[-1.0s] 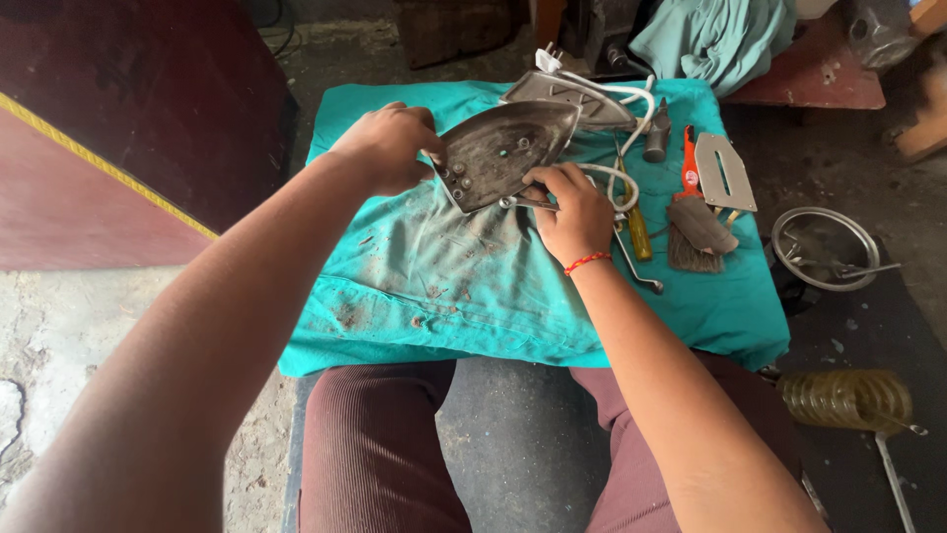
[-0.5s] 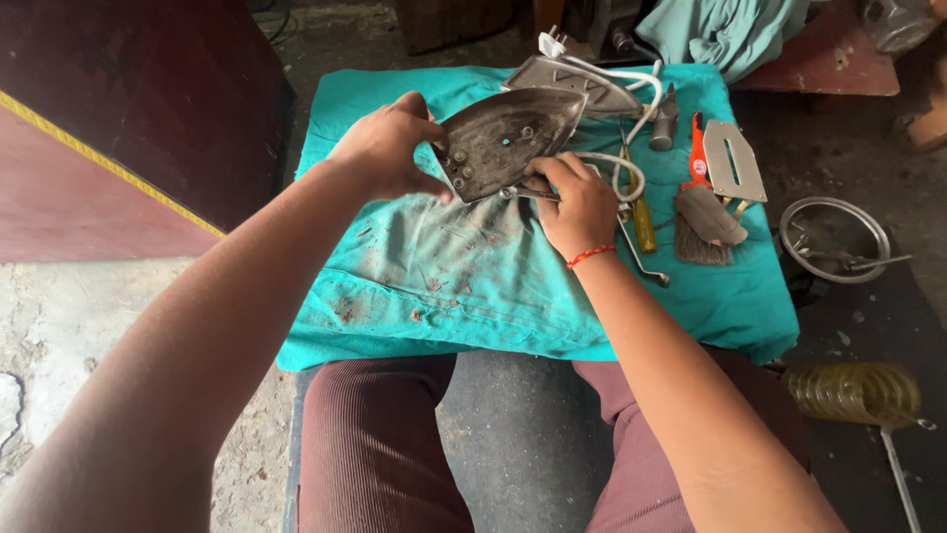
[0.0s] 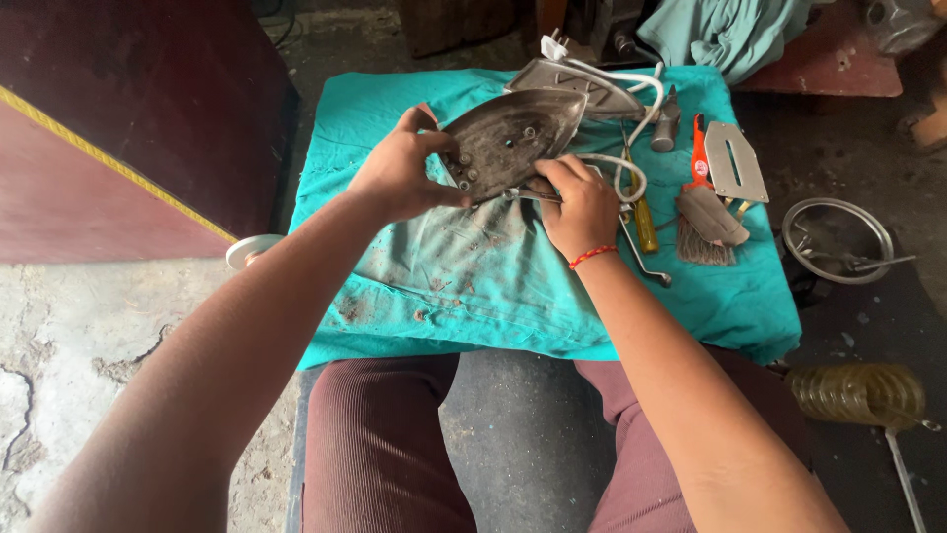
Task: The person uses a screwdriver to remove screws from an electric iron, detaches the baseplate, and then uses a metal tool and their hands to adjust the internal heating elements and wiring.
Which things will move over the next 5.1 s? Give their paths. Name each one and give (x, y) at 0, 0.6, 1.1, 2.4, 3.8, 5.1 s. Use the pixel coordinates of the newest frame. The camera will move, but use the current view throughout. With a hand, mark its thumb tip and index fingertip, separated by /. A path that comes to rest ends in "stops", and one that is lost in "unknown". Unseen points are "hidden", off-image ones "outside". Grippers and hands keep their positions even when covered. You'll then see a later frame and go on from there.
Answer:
metal iron cover shell: (511, 142) (511, 145) (510, 144) (514, 147) (503, 144) (482, 143)
small silver wrench: (531, 195) (533, 199) (531, 200) (533, 201) (522, 216) (478, 161)
left hand: (465, 209)/(457, 156) (462, 209)/(451, 162) (455, 203)/(454, 164) (454, 199)/(446, 160) (497, 187)/(414, 109) (491, 192)/(456, 153)
right hand: (543, 191)/(536, 166) (536, 185)/(537, 172) (536, 186)/(537, 173) (533, 186)/(531, 180) (523, 206)/(536, 172) (484, 155)/(489, 146)

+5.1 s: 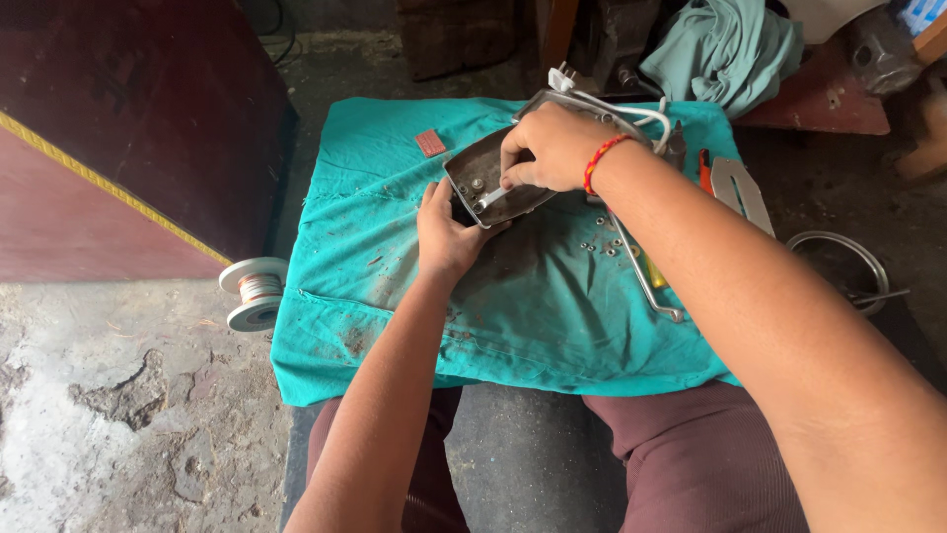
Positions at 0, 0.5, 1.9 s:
right hand: (506, 186)/(509, 178) (506, 192)/(534, 199) (503, 194)/(525, 198)

